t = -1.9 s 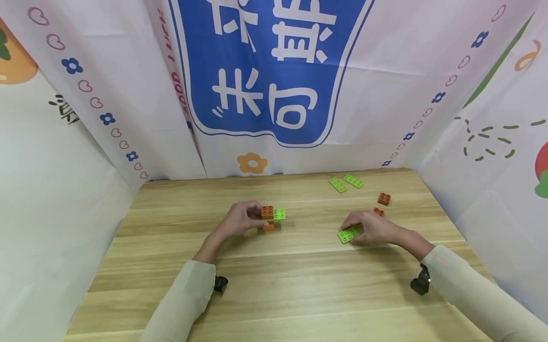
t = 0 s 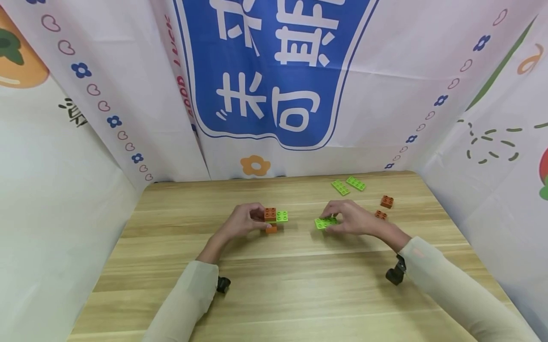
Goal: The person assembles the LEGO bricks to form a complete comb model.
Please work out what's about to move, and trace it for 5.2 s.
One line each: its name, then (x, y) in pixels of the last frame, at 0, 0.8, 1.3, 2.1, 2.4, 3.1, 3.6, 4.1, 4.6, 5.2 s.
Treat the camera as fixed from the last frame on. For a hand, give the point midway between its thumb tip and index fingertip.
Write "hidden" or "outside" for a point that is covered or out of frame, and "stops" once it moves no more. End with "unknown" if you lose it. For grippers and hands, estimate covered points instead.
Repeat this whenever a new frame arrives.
lime green 2x4 LEGO plate: (326, 222) (309, 218) (300, 215) (287, 211) (282, 210) (277, 210) stops
right hand: (315, 225) (299, 220) (289, 217) (275, 213) (271, 213) (264, 212) stops

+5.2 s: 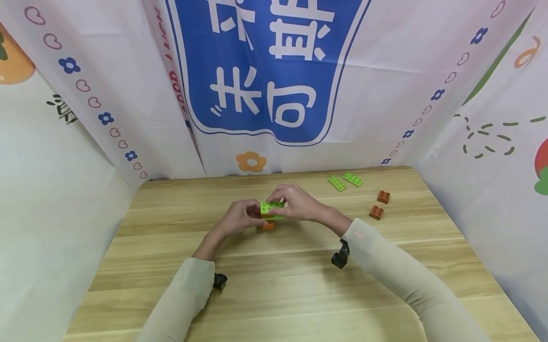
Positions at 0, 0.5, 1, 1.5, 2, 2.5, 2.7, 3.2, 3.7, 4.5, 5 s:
right hand: (260, 208) (272, 208) (289, 206) (310, 206) (326, 206) (344, 206) (350, 207) (362, 210) (368, 213) stops

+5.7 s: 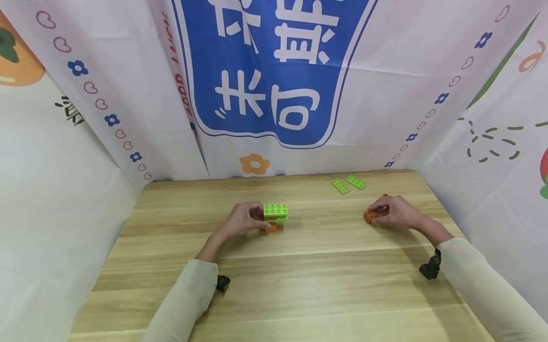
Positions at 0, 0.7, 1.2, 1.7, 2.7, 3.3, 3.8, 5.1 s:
orange 2x2 LEGO brick: (371, 216) (356, 212) (345, 208) (330, 206) (301, 203) (288, 203) (280, 202) (273, 204)
right hand: (362, 217) (347, 212) (336, 210) (321, 208) (291, 205) (279, 204) (270, 205) (264, 204)

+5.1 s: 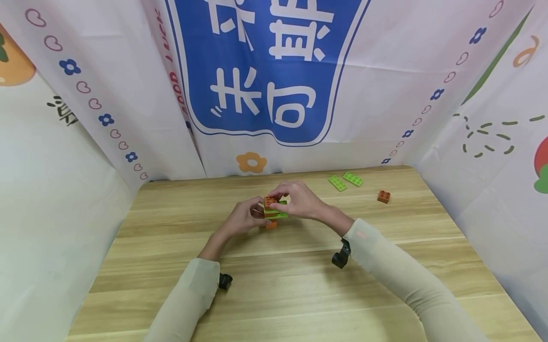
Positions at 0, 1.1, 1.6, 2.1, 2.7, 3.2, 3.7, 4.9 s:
right hand: (261, 203) (260, 204) (259, 204) (260, 204) (270, 197) (285, 192) (301, 190) (322, 185)

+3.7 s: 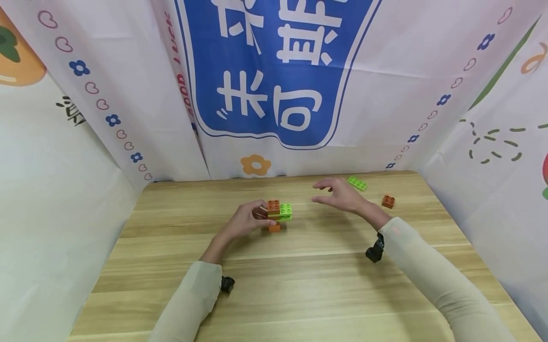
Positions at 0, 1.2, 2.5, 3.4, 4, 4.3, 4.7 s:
lime green 2x4 LEGO plate: (342, 187) (342, 187) hidden (340, 191) (335, 193) (331, 192) (327, 192)
right hand: (305, 193) (327, 188) unknown

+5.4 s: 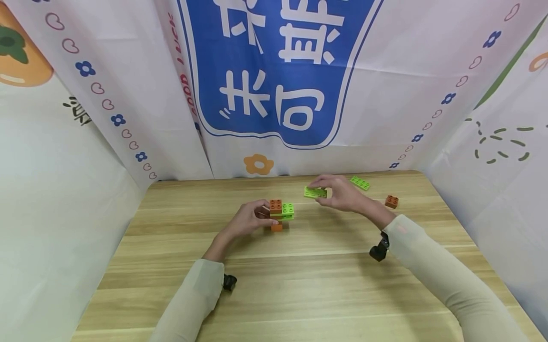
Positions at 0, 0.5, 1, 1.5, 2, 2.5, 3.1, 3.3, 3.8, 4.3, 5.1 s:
lime green 2x4 LEGO plate: (315, 193) (306, 195) (296, 198) (288, 200) (283, 202) stops
right hand: (304, 194) (296, 197) (286, 200) (277, 203) (272, 204) stops

